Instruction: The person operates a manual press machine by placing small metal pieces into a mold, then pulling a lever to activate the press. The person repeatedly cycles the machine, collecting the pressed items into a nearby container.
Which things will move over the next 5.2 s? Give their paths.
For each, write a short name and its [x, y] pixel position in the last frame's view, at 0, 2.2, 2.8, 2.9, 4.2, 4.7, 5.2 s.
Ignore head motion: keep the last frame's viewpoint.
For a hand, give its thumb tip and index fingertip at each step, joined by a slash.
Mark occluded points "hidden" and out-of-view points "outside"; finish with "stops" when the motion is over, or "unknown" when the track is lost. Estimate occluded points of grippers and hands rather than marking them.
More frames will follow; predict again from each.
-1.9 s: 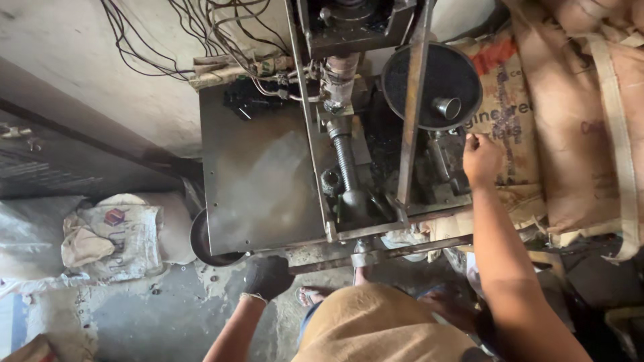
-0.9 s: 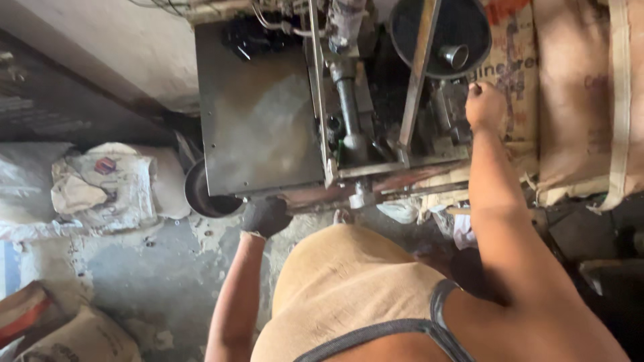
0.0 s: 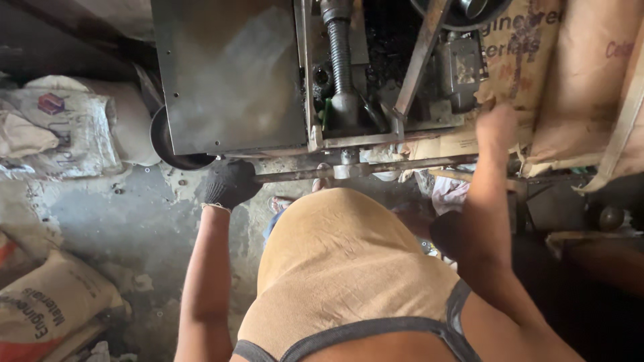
long steel screw crank bar: [350, 171] [354, 165] [368, 169] [368, 173] [370, 176] [328, 162] [321, 166]
thin dark pick tool: hidden hidden [474, 88] [474, 88] [474, 88] [474, 88] [433, 102]
left hand: [259, 179]/[249, 178] [259, 178]/[247, 177] [259, 179]/[248, 181] [261, 180]/[251, 182] [230, 142]/[235, 136] [238, 114]/[244, 106] outside

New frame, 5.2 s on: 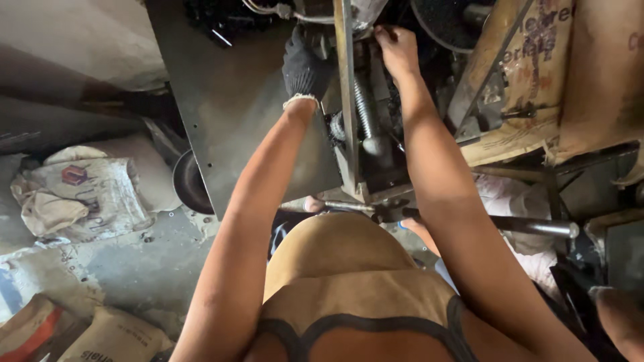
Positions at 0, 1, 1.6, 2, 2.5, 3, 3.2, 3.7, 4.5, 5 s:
metal mold block: [324, 45] [258, 159] [267, 160] [287, 164] [289, 166] [249, 187] [249, 180] [254, 181] [248, 179] [255, 180]
square mold plate with round cavities: hidden hidden hidden hidden hidden [283, 166] [283, 166] [283, 166] [278, 163] [273, 182]
thin dark pick tool: [479, 129] [407, 151] [405, 143] [402, 140] [406, 140] hidden hidden hidden hidden hidden
left hand: [335, 43]/[300, 23] [266, 181]/[237, 152] [273, 165]/[246, 133] [302, 180]/[291, 130] [297, 184]/[296, 137] [266, 204]/[225, 164] [265, 207]/[214, 163] [269, 205]/[224, 164] [264, 204]/[221, 165] [263, 206]/[232, 162]
right hand: [379, 29]/[377, 32] [392, 167]/[396, 155] [393, 155]/[394, 154] [396, 152]/[397, 148] [399, 149]/[401, 146] [313, 181]/[315, 168] [300, 153]/[308, 145] [307, 93]/[319, 99] [312, 169]/[280, 139] [286, 199]/[258, 166]

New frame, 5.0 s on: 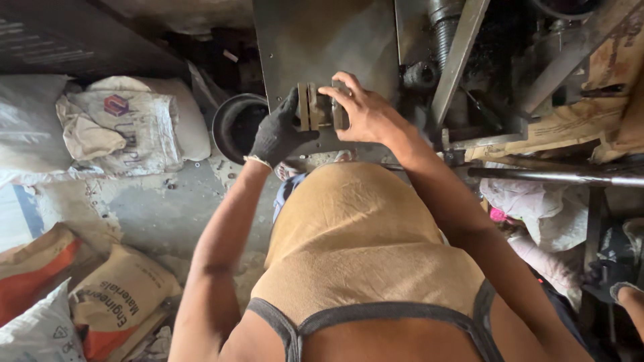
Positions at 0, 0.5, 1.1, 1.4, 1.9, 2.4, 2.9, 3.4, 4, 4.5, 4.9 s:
long steel screw crank bar: [458, 172] [458, 172] [458, 172] [458, 172] [458, 172] [458, 172] [460, 164] [436, 182] [435, 178] [441, 183] [437, 180]
metal mold block: [316, 107] [335, 101] [388, 26] [401, 8] outside outside hidden hidden hidden hidden hidden
thin dark pick tool: hidden hidden [466, 104] [463, 107] [462, 100] [460, 101] [529, 101] [597, 102] stops
left hand: [317, 136]/[295, 85] [336, 131]/[317, 92] [391, 42]/[370, 16] [400, 25]/outside outside [428, 3]/[415, 2] [374, 79]/[376, 60] [321, 144]/[320, 128] [327, 155]/[330, 143] [371, 191]/[374, 174] [356, 188]/[347, 186]
right hand: [343, 132]/[326, 89] [376, 118]/[379, 86] [463, 110]/[475, 95] [463, 111]/[471, 105] [462, 104]/[470, 105] [467, 106]/[469, 112] [516, 150]/[528, 137] [508, 182]/[532, 164] [498, 199]/[501, 193] [629, 169]/[626, 170] [609, 151]/[603, 152]

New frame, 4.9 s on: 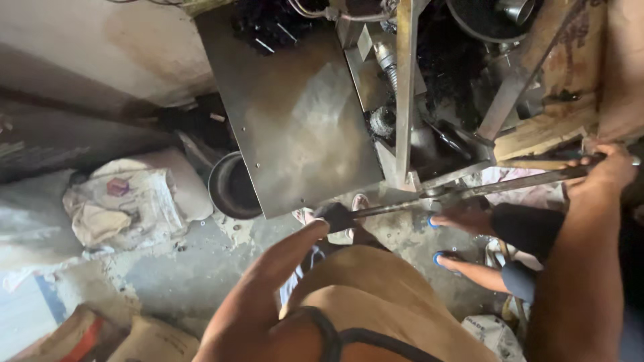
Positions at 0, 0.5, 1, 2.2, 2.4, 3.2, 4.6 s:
long steel screw crank bar: [435, 200] [427, 197] [423, 193] [406, 195] [411, 195] [417, 196] [419, 195]
left hand: [357, 224]/[349, 221] [334, 233]/[323, 233] [367, 217]/[360, 212] [371, 217]/[353, 220] [374, 220]/[357, 222] [378, 217]/[362, 225] [377, 217]/[364, 221]
right hand: [600, 145]/[594, 147] [559, 130]/[545, 133] [550, 138]/[539, 133] [524, 58]/[524, 52] [528, 52]/[526, 47] [521, 50]/[519, 46] [528, 47]/[525, 43]

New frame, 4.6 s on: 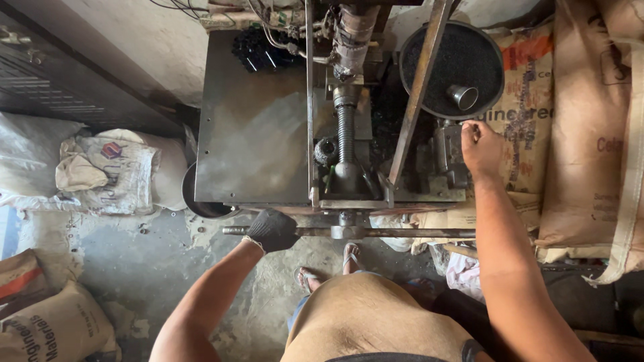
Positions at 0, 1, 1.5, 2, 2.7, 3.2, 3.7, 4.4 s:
long steel screw crank bar: [347, 232] [350, 239] [352, 235] [351, 236] [353, 230] [366, 227] [365, 227] [373, 229]
left hand: [298, 234]/[286, 234] [298, 240]/[289, 240] [301, 234]/[293, 234] [300, 233]/[295, 229] [274, 228]/[263, 223] [276, 229]/[266, 226] [276, 235]/[268, 229] [279, 228]/[271, 227]
right hand: [466, 125]/[467, 123] [487, 130]/[478, 129] [491, 130]/[481, 129] [488, 175]/[484, 166] [503, 181]/[504, 173] [406, 81]/[406, 85] [467, 55]/[472, 62] [542, 212]/[523, 211]

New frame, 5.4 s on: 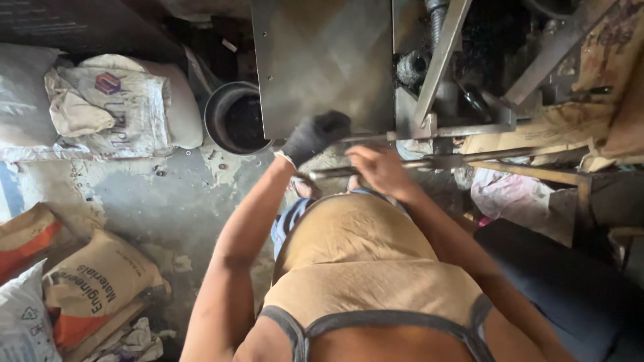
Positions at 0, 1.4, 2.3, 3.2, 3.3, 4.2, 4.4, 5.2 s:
metal mold block: hidden outside [349, 25] [334, 67] [352, 56] [327, 74] [297, 87] [298, 90]
cluster of black molded rings: hidden hidden hidden hidden hidden [349, 68] [335, 75] hidden
thin dark pick tool: [592, 92] hidden hidden [459, 85] [459, 83] hidden hidden hidden
left hand: [342, 134]/[344, 125] [421, 10]/outside [339, 38]/[333, 1] [341, 53]/[338, 39] [362, 67]/[343, 21] [335, 104]/[319, 37] [309, 114]/[280, 53] [306, 123]/[273, 63]
right hand: [355, 163]/[353, 160] outside [477, 68]/[479, 58] [465, 82]/[464, 84] [466, 80]/[467, 82] [438, 92]/[437, 88] [350, 76]/[361, 70] outside

